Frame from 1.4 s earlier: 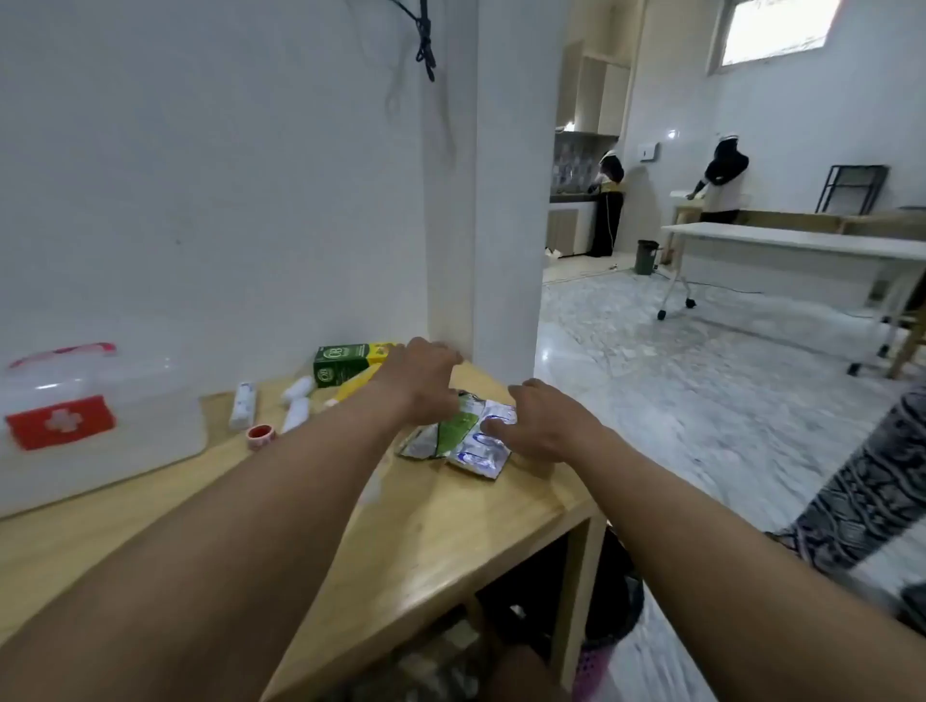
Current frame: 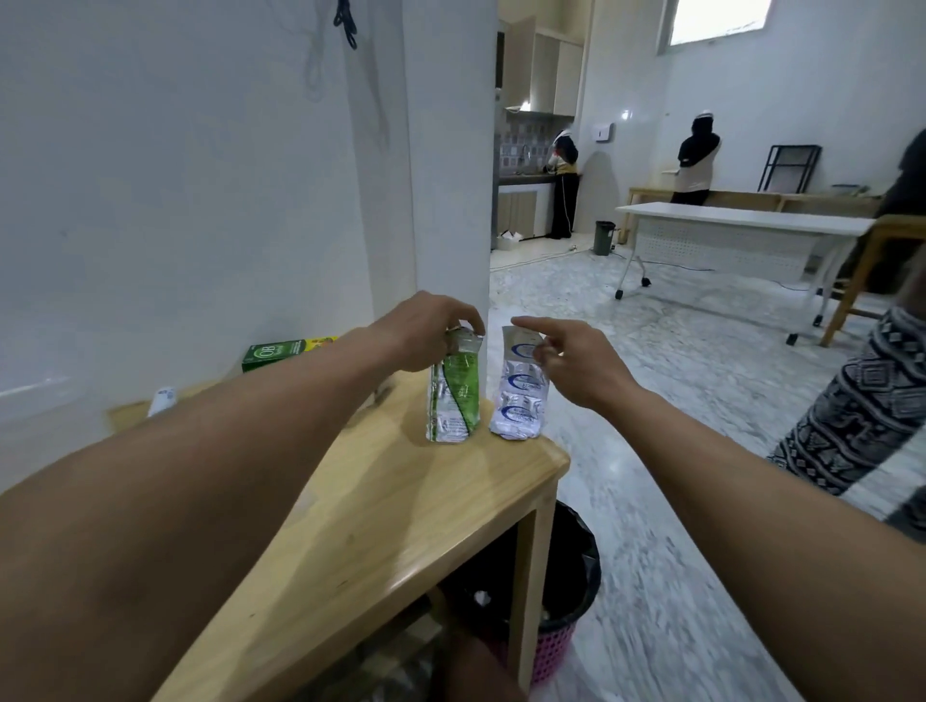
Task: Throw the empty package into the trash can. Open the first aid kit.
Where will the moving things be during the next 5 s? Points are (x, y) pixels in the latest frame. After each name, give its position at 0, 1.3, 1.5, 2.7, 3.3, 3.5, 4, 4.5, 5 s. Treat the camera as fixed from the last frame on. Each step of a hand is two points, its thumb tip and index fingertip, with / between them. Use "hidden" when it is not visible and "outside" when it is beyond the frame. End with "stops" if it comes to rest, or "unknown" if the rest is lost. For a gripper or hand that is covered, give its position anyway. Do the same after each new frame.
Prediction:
green foil package: (454, 388) (521, 461) (523, 498) hidden hidden hidden hidden hidden hidden
silver and blue foil package: (521, 385) (555, 483) (547, 523) hidden hidden hidden hidden hidden hidden
left hand: (450, 335)/(481, 327) (533, 434)/(540, 428) (525, 436)/(540, 424) (27, 357)/(16, 322) outside outside outside outside outside
right hand: (549, 345)/(514, 318) (569, 460)/(558, 445) (564, 472)/(561, 461) (140, 309)/(182, 270) outside (7, 393)/outside (25, 391)/outside (29, 395)/outside (38, 405)/outside

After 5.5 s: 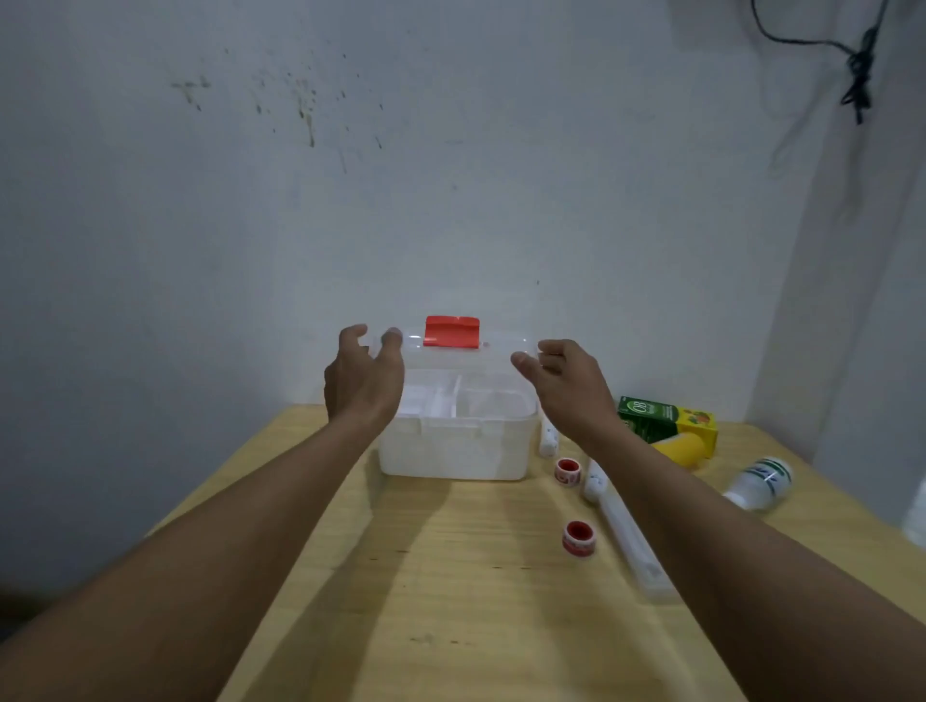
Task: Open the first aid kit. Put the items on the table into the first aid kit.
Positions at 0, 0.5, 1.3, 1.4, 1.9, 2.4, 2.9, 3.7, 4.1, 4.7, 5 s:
green and yellow carton: (667, 423) (667, 423) (667, 423) (667, 423) (656, 420) (659, 417) (656, 356) (488, 405) (482, 418) stops
left hand: (393, 327)/(366, 327) (391, 338)/(376, 291) (434, 352)/(414, 330) (462, 388)/(446, 359) (473, 417)/(462, 388) (470, 421)/(457, 394) (449, 404)/(436, 377) (422, 402)/(421, 376) (422, 404)/(423, 378) (454, 417)/(443, 387) (453, 420)/(444, 388)
right hand: (517, 352)/(538, 344) (523, 352)/(539, 300) (522, 356)/(538, 324) (538, 358)/(551, 329) (675, 416)/(666, 415) (701, 427)/(670, 399) (690, 365)/(675, 334) (498, 398)/(491, 384) (502, 394)/(489, 387) (614, 503)/(624, 485) (639, 564)/(641, 497)

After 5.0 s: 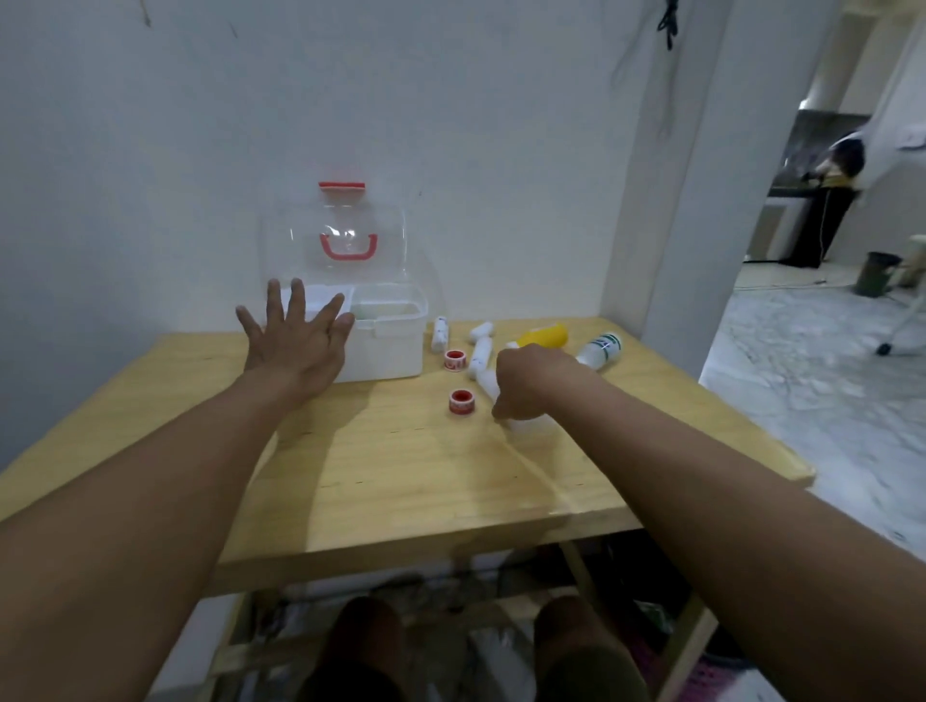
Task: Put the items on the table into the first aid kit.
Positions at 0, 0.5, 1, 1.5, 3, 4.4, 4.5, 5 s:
clear cotton swab case: (518, 405) (504, 311) (396, 299) (383, 314) hidden hidden hidden hidden
white gauze roll: (440, 334) (440, 334) (440, 334) (440, 334) (440, 334) (397, 290) (394, 307) hidden
small white gauze roll: (480, 331) (480, 331) (480, 331) (480, 331) (468, 337) (404, 281) (398, 298) hidden
left hand: (346, 316)/(336, 292) (324, 302)/(319, 286) (317, 307)/(318, 290) (318, 308)/(322, 290) (333, 311)/(340, 300) (320, 307)/(317, 290) stops
right hand: (506, 409)/(510, 365) (510, 325)/(534, 305) (405, 297)/(417, 279) (386, 292)/(395, 282) (458, 326)/(475, 319) (409, 291)/(403, 280) (406, 304)/(397, 294) (379, 318)/(370, 321)

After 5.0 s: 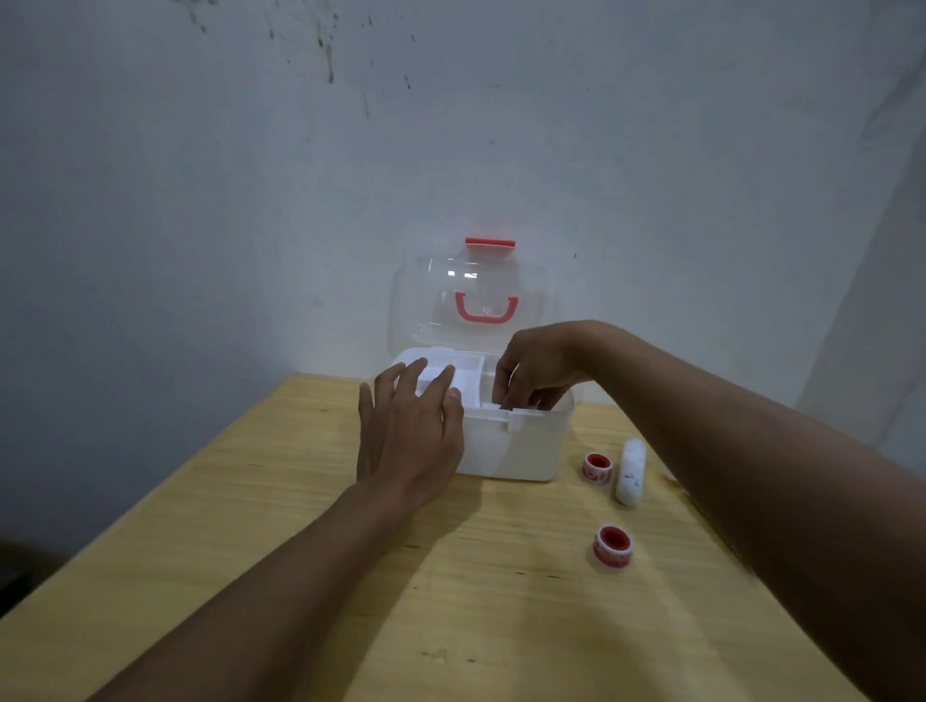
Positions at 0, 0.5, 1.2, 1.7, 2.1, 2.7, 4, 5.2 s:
medium white gauze roll: (631, 472) (631, 472) (631, 472) (628, 479) (652, 490) (599, 345) hidden hidden
long white gauze roll: (731, 526) (731, 526) (731, 526) (682, 521) (712, 524) (583, 369) hidden hidden
left hand: (448, 389)/(448, 367) (449, 386)/(448, 358) (468, 391)/(465, 376) (467, 395)/(464, 380) (467, 396)/(465, 383) (440, 385)/(437, 359) (440, 386)/(439, 364) (473, 391)/(472, 375)
right hand: (511, 404)/(499, 404) (548, 370)/(518, 378) (697, 496)/(713, 494) (629, 492)/(645, 495) (684, 521)/(702, 530) (608, 395)/(614, 354) (534, 393)/(506, 402) (634, 396)/(625, 391)

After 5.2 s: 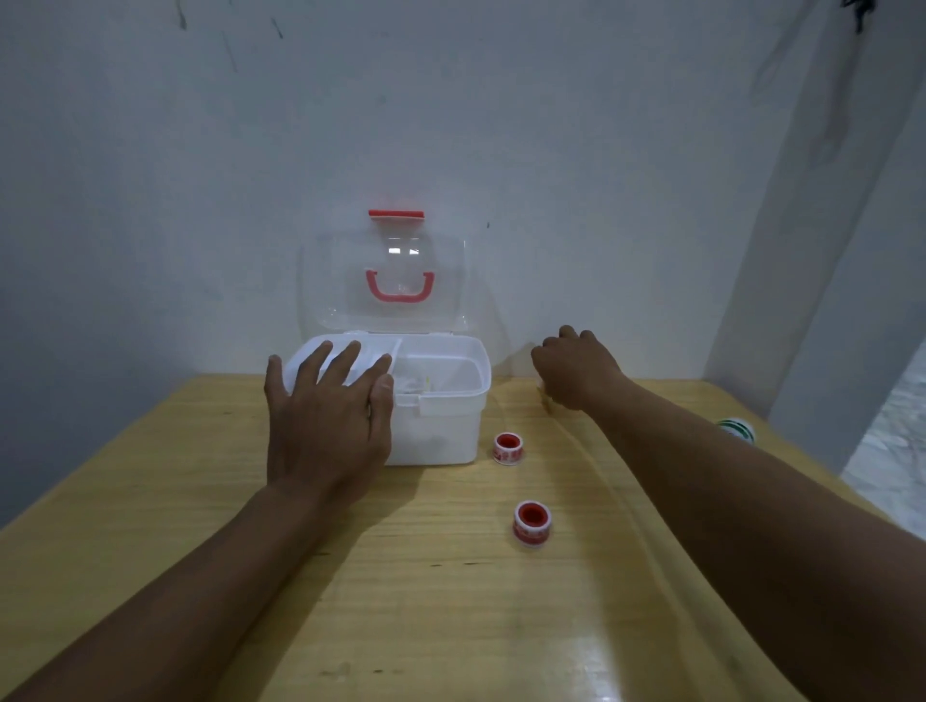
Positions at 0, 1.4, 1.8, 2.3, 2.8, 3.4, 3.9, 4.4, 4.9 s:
white bottle with green label: (735, 431) hidden hidden hidden (701, 477) (636, 379) (452, 318) (454, 375) (454, 383)
left hand: (379, 378)/(383, 360) (380, 377)/(385, 362) (380, 378)/(382, 363) (378, 378)/(380, 357) (380, 380)/(377, 359) (355, 370)/(350, 347) (348, 374)/(348, 349) (349, 375)/(349, 347) (353, 376)/(355, 349)
right hand: (557, 366)/(549, 361) (433, 336)/(463, 323) (434, 330)/(469, 322) (521, 317)/(558, 319) (699, 464)/(688, 457) (608, 342)/(622, 337) (442, 277)/(458, 263) (447, 352)/(457, 322) (433, 361)/(469, 340)

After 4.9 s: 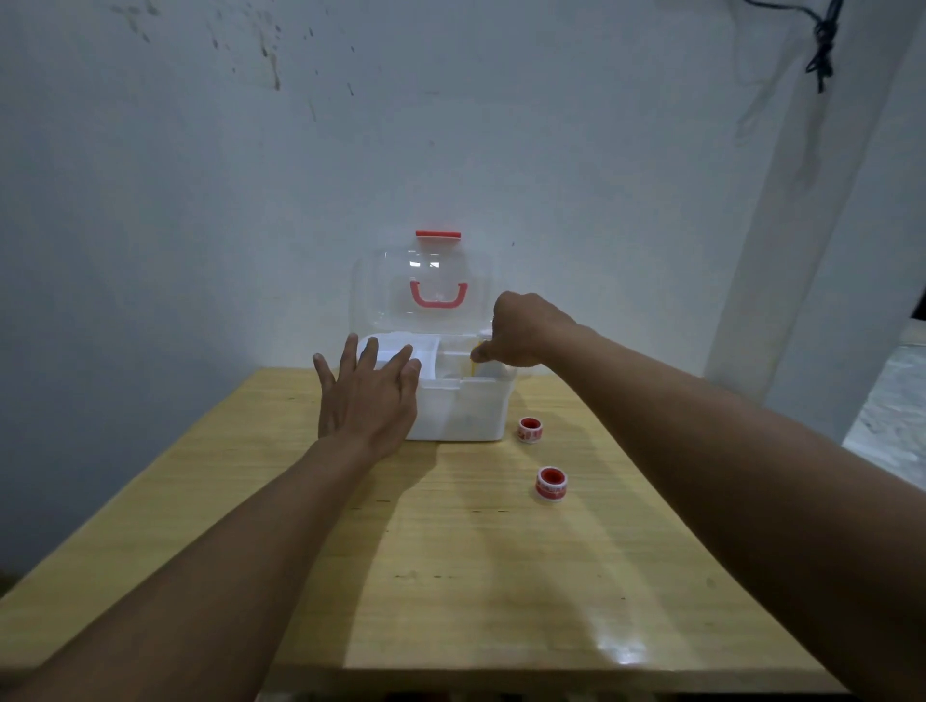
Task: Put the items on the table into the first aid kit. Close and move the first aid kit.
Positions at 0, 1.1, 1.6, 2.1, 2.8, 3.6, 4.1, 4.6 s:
translucent first aid kit with red latch: (433, 362) (433, 362) (433, 362) (433, 362) (433, 362) (432, 353) (433, 347) (428, 382)
red and white tape roll: (530, 430) (521, 411) (548, 366) (412, 316) (372, 349) (372, 349) (372, 349) hidden
red and white tape roll: (551, 483) hidden (572, 384) (434, 329) (396, 350) (399, 343) (399, 343) hidden
left hand: (409, 362)/(406, 343) (402, 352)/(398, 334) (392, 364)/(383, 342) (389, 366)/(356, 337) (388, 368)/(351, 333) (388, 293)/(370, 267) (394, 247)/(372, 222) (374, 315)/(384, 336)
right hand: (471, 352)/(501, 335) (533, 423)/(535, 427) (542, 365)/(558, 371) (404, 323)/(411, 315) (388, 347)/(386, 328) (460, 241)/(457, 234) (482, 246)/(493, 248) (492, 332)/(490, 326)

